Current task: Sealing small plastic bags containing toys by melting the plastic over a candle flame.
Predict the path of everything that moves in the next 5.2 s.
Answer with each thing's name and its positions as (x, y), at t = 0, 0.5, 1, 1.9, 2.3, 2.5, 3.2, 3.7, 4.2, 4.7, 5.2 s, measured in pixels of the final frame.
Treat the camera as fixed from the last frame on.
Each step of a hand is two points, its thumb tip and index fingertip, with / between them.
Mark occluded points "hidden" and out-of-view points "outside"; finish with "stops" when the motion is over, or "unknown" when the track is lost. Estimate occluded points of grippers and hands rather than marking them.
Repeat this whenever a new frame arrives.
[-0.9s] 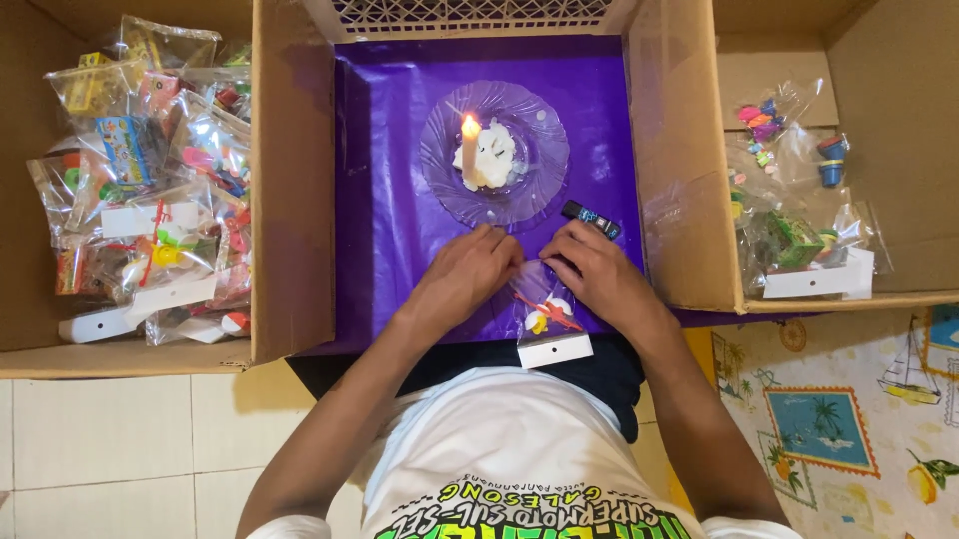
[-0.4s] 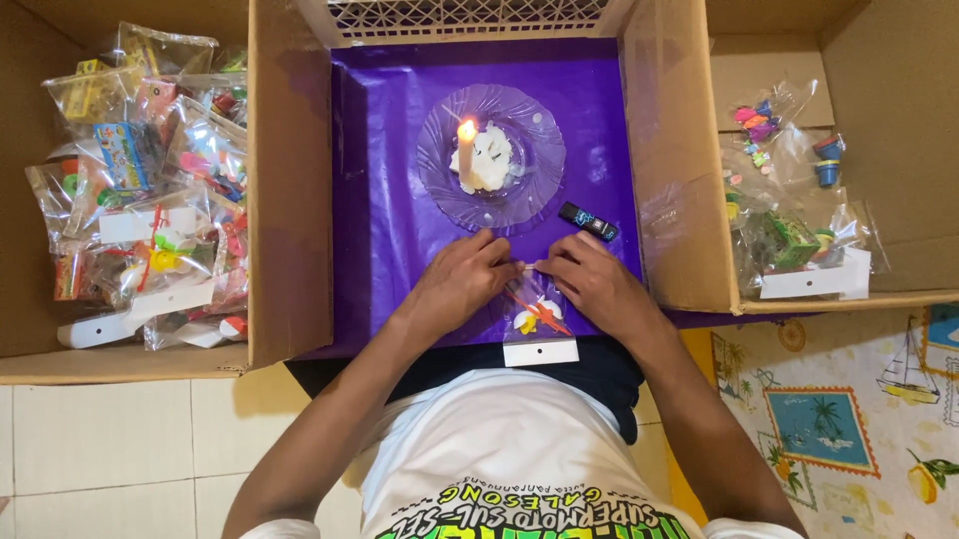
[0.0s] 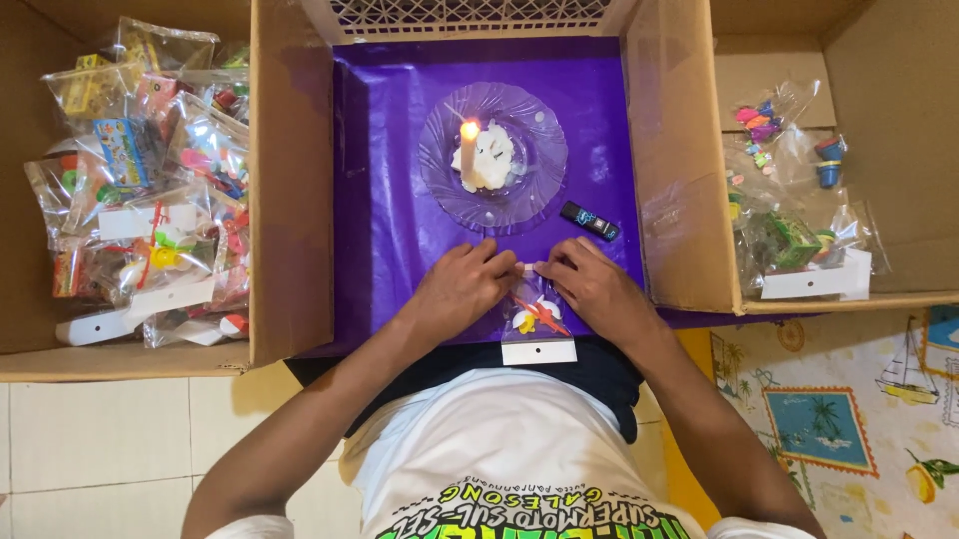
clear toy bag with white header card and red, white and yellow toys: (535, 314) (535, 316) (535, 316) (538, 316) (550, 302) (542, 296) (520, 272) (516, 261) (505, 205) (494, 225) (497, 227)
left hand: (512, 281)/(510, 282) (504, 292)/(507, 286) (506, 286)/(507, 280) (524, 271)/(520, 265) (523, 275)/(522, 271) (517, 269)/(516, 265) (486, 241)/(483, 230) (484, 217)/(484, 212) (480, 177)/(481, 174) (475, 174)/(476, 176) (479, 162)/(480, 166)
right hand: (552, 279)/(543, 277) (550, 278)/(534, 273) (560, 283)/(548, 276) (552, 277)/(555, 265) (550, 271)/(555, 255) (550, 267)/(551, 257) (553, 238)/(554, 231) (565, 230)/(558, 223) (557, 207)/(557, 194) stops

